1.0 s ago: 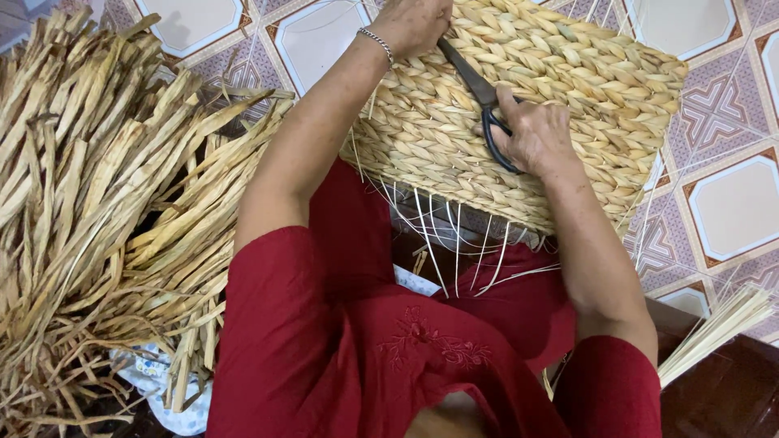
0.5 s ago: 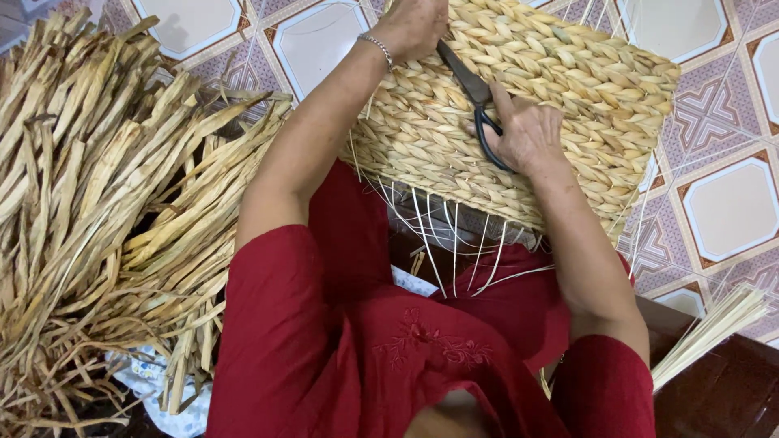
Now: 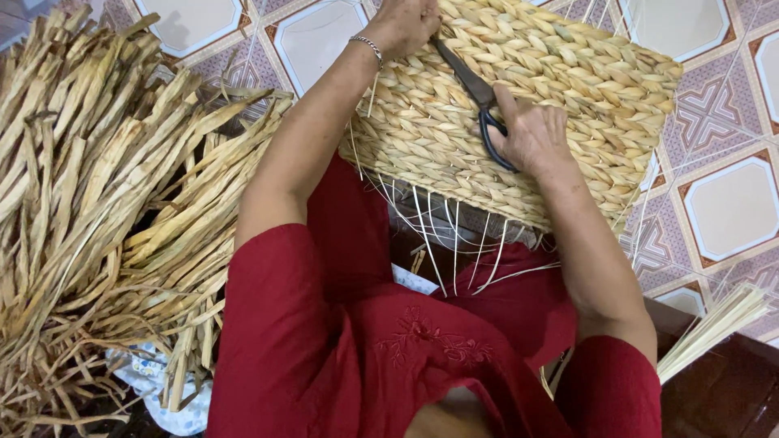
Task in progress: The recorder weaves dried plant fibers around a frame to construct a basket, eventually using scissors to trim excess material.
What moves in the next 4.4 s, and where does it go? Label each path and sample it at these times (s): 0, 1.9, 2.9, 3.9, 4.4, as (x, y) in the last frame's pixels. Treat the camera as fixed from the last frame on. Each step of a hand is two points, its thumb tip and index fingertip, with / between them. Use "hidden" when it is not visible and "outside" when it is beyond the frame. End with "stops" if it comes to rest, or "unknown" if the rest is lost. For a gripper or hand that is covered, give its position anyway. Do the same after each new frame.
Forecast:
black-handled scissors: (483, 96) (530, 118) (642, 169) (583, 159) (575, 144)
woven fiber basket: (514, 107) (524, 112) (501, 96) stops
left hand: (434, 17)/(427, 27) (412, 43)/(400, 47) (569, 83)/(563, 81) (551, 77)/(551, 76) (556, 77)/(552, 78)
right hand: (468, 130)/(499, 89) (524, 142)/(542, 112) (619, 200)/(654, 174) (568, 186)/(599, 157) (557, 173)/(594, 143)

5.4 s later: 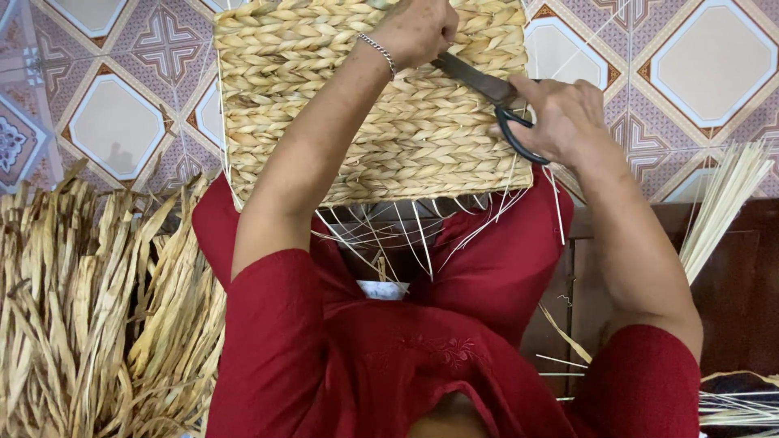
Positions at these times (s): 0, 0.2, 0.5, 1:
left hand: (443, 41)/(444, 43) (445, 37)/(444, 37) outside/(424, 6) (436, 43)/(434, 41)

